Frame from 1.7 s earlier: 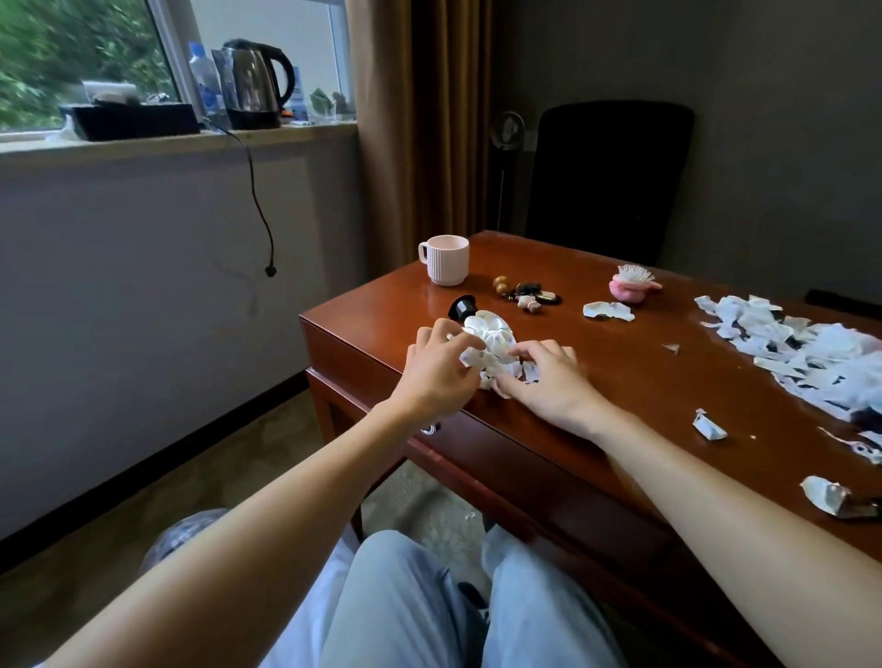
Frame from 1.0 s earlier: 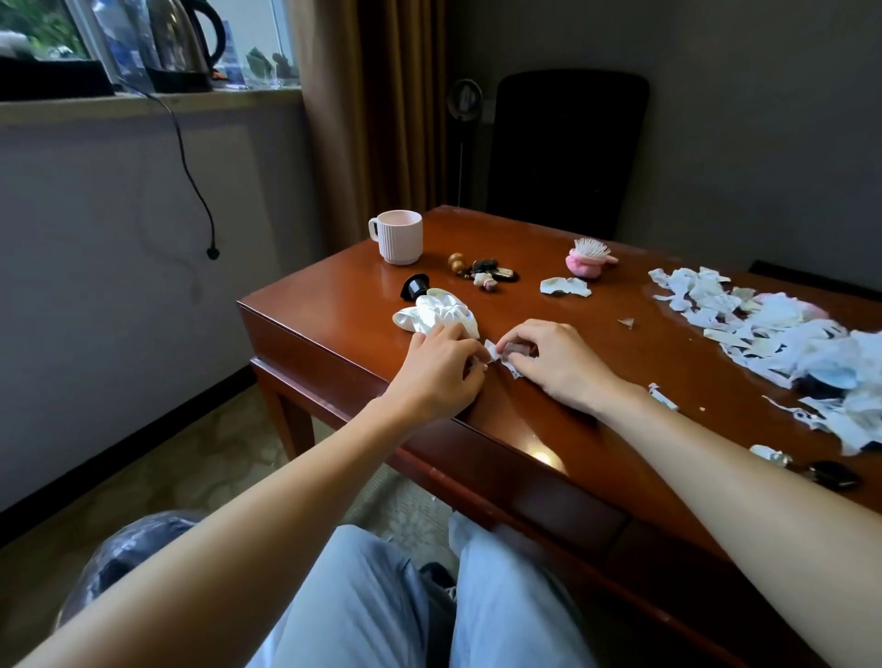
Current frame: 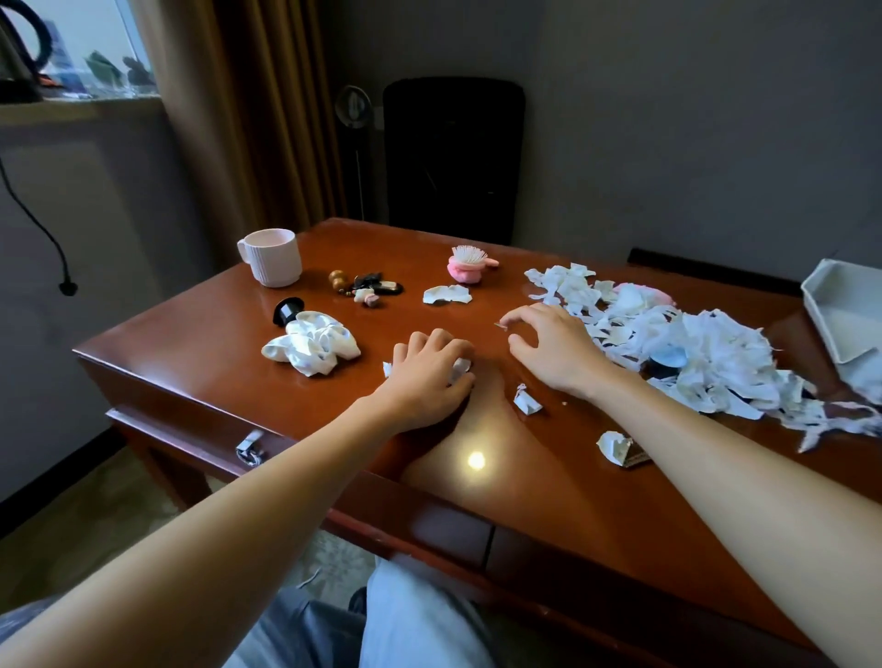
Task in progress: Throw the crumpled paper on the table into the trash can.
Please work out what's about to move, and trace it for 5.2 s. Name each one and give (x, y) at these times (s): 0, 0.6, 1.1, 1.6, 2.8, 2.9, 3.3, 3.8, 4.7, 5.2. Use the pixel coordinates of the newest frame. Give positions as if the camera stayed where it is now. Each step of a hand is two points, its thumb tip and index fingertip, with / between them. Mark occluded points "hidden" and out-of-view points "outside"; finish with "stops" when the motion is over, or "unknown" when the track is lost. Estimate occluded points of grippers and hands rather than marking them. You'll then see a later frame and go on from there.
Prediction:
small wad of white paper scraps: (434, 368) (442, 341) (440, 330) (443, 324) (443, 320) (445, 319) (445, 317) (447, 319) (454, 325) (457, 323)
handful of torn printed paper scraps: (568, 288) (564, 283) (561, 281) (540, 298) (524, 311) (530, 310) (536, 311) (540, 313) (530, 321) (532, 322)
left hand: (474, 368)/(474, 346) (487, 330)/(484, 321) (487, 311)/(475, 288) (478, 315)/(478, 301) (490, 311)/(487, 296) (491, 312)/(486, 294) (489, 311)/(484, 291) (493, 314)/(490, 290) (501, 319)/(499, 292) (487, 320)/(487, 303)
right hand: (510, 332)/(502, 319) (550, 315)/(560, 283) (530, 295)/(536, 281) (522, 305)/(513, 299) (512, 295)/(509, 276) (526, 287)/(520, 267) (543, 276)/(547, 261) (536, 283)/(539, 278) (524, 312)/(519, 293) (526, 316)/(529, 294)

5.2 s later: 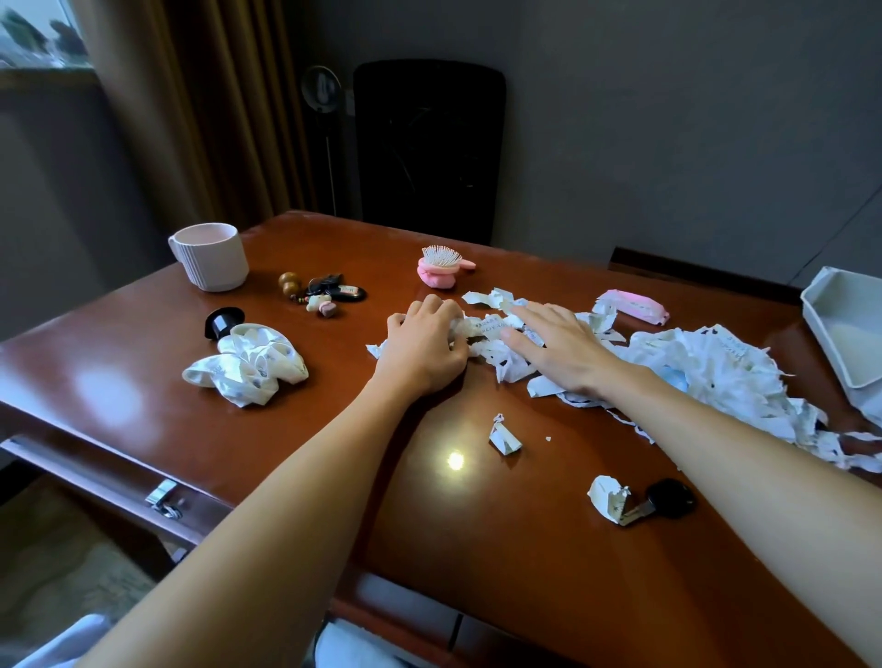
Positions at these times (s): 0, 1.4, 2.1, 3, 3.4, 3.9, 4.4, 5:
small wad of white paper scraps: (427, 337) (440, 319) (448, 317) (452, 317) (460, 315) (460, 312) (453, 315) (451, 318)
handful of torn printed paper scraps: (513, 339) (526, 312) (537, 316) (528, 326) (526, 326) (524, 320) (518, 324) (531, 322)
left hand: (462, 334)/(462, 313) (493, 324)/(493, 301) (492, 320)/(476, 302) (471, 313)/(456, 311) (475, 311)/(452, 297) (469, 307)/(452, 311) (471, 303)/(447, 302) (460, 315)/(459, 307)
right hand: (506, 331)/(510, 304) (536, 324)/(546, 275) (530, 324)/(545, 312) (511, 326)/(526, 310) (513, 324)/(529, 318) (520, 319)/(533, 316) (512, 330)/(507, 311) (519, 311)/(530, 316)

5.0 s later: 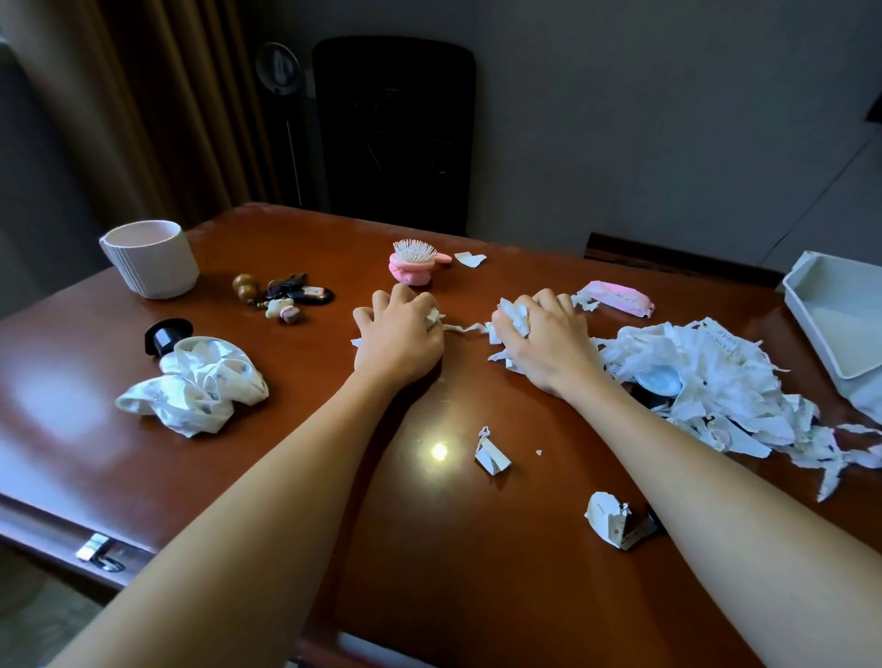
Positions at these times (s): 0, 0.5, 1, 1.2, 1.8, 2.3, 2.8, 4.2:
small wad of white paper scraps: (427, 320) (411, 313) (400, 303) (399, 306) (331, 279) (30, 321) outside outside
handful of torn printed paper scraps: (514, 322) (504, 325) (488, 329) (489, 320) (432, 263) (211, 281) outside outside
left hand: (437, 316)/(436, 307) (407, 311)/(414, 307) (406, 303)/(415, 326) (410, 311)/(421, 337) (322, 300)/(324, 335) outside outside outside
right hand: (501, 310)/(512, 314) (487, 326)/(506, 311) (479, 345)/(507, 335) (484, 338)/(512, 331) (417, 291)/(456, 287) (135, 337)/(162, 313) outside outside

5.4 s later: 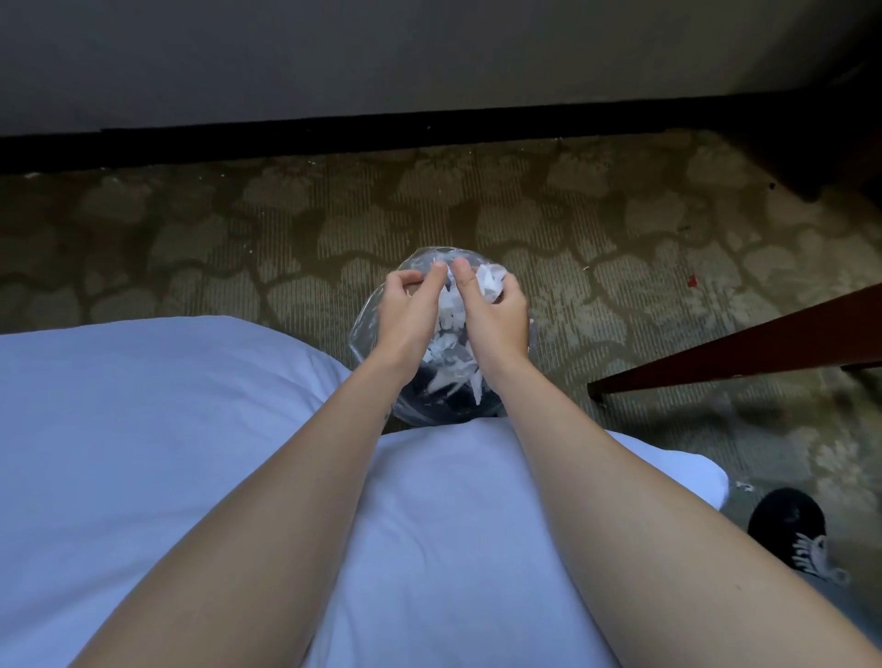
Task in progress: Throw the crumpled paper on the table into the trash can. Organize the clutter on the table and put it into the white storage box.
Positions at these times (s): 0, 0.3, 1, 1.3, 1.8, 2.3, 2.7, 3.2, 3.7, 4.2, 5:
small wad of white paper scraps: (438, 310) (450, 359) (450, 359) (450, 359) (450, 359) (450, 359) (450, 359) (450, 359) hidden hidden hidden
handful of torn printed paper scraps: (482, 287) (462, 365) (462, 365) (462, 365) (462, 365) (462, 365) (462, 365) (462, 365) hidden hidden hidden
left hand: (441, 264)/(430, 276) (432, 272)/(440, 282) (454, 282)/(464, 284) (439, 276)/(454, 296) (446, 281)/(451, 291) (450, 293)/(456, 300) (506, 288)/(507, 279) unknown
right hand: (455, 258)/(472, 274) (487, 267)/(461, 287) (491, 277)/(453, 290) (499, 271)/(461, 279) (497, 266)/(455, 274) (511, 279)/(465, 286) (627, 269)/(578, 271) unknown

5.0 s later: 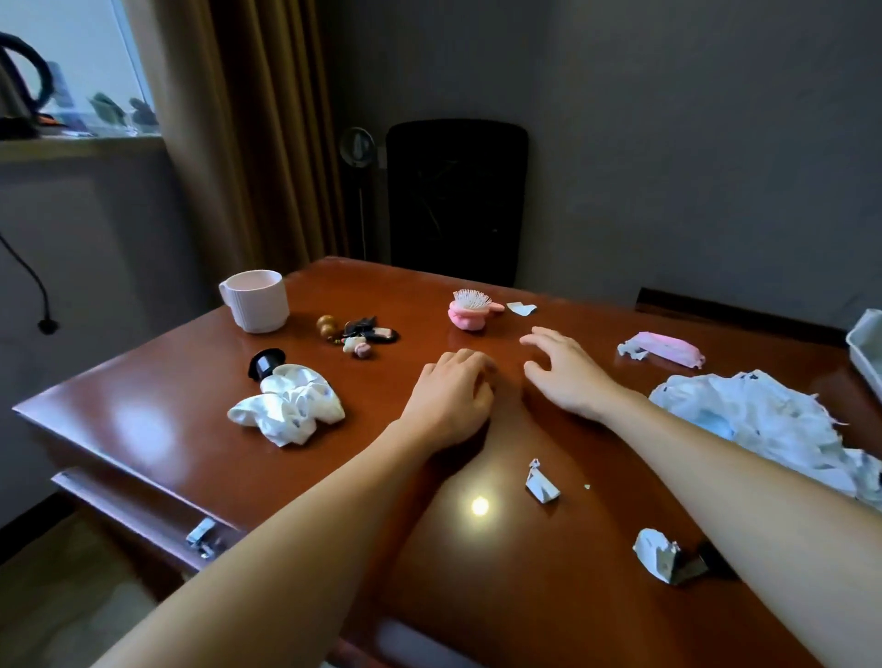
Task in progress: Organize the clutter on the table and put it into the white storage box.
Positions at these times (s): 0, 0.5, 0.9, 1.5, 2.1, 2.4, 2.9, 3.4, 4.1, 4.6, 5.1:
large bunch of shredded white tissue: (758, 420) (758, 420) (758, 420) (758, 420) (758, 420) (774, 412) (721, 406) (709, 405) (693, 397) (695, 400) (702, 392)
small flat white paper scrap: (521, 309) (516, 306) (522, 320) (525, 387) (529, 452) (546, 462) (563, 450) (599, 441) hidden hidden hidden
left hand: (486, 378)/(497, 363) (490, 339)/(498, 341) (496, 345)/(496, 337) (511, 399)/(515, 380) (549, 472)/(519, 454) (561, 480)/(533, 459) (561, 450)/(549, 441) (611, 444)/(600, 411) (650, 406)/(688, 364) (651, 397)/(675, 367) (644, 404)/(654, 359)
right hand: (527, 360)/(518, 337) (517, 326)/(523, 303) (522, 344)/(519, 330) (542, 404)/(518, 403) (600, 417)/(574, 400) (676, 426)/(660, 389) (744, 457)/(749, 406) (757, 445)/(756, 413) (739, 430)/(727, 391) (748, 418)/(741, 385) (764, 401)/(757, 369)

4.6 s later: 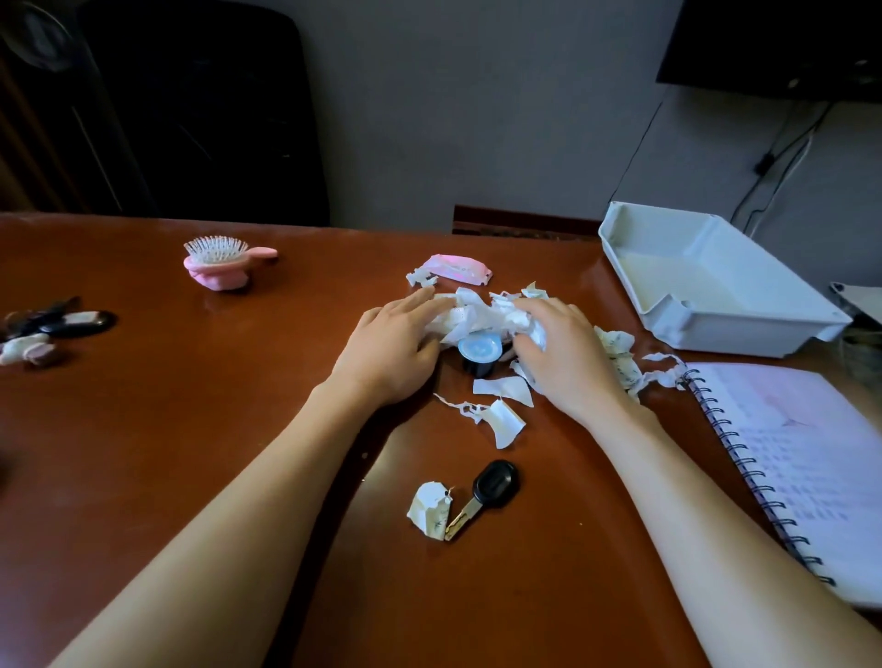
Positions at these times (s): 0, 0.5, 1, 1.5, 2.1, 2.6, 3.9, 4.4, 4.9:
large bunch of shredded white tissue: (489, 317) (493, 307) (498, 295) (506, 295) (498, 311) (516, 320) (501, 299) (479, 287) (409, 256)
left hand: (435, 330)/(455, 292) (427, 340)/(431, 287) (451, 352)/(418, 320) (519, 397)/(442, 348) (429, 354)/(431, 338) (500, 380)/(433, 321) (401, 389)/(434, 354) (341, 372)/(356, 337) (217, 365)/(236, 318)
right hand: (521, 331)/(514, 297) (529, 312)/(522, 280) (531, 300)/(531, 263) (548, 301)/(543, 272) (539, 326)/(541, 291) (526, 369)/(576, 301) (546, 325)/(548, 315) (509, 306)/(517, 322) (406, 281)/(423, 303)

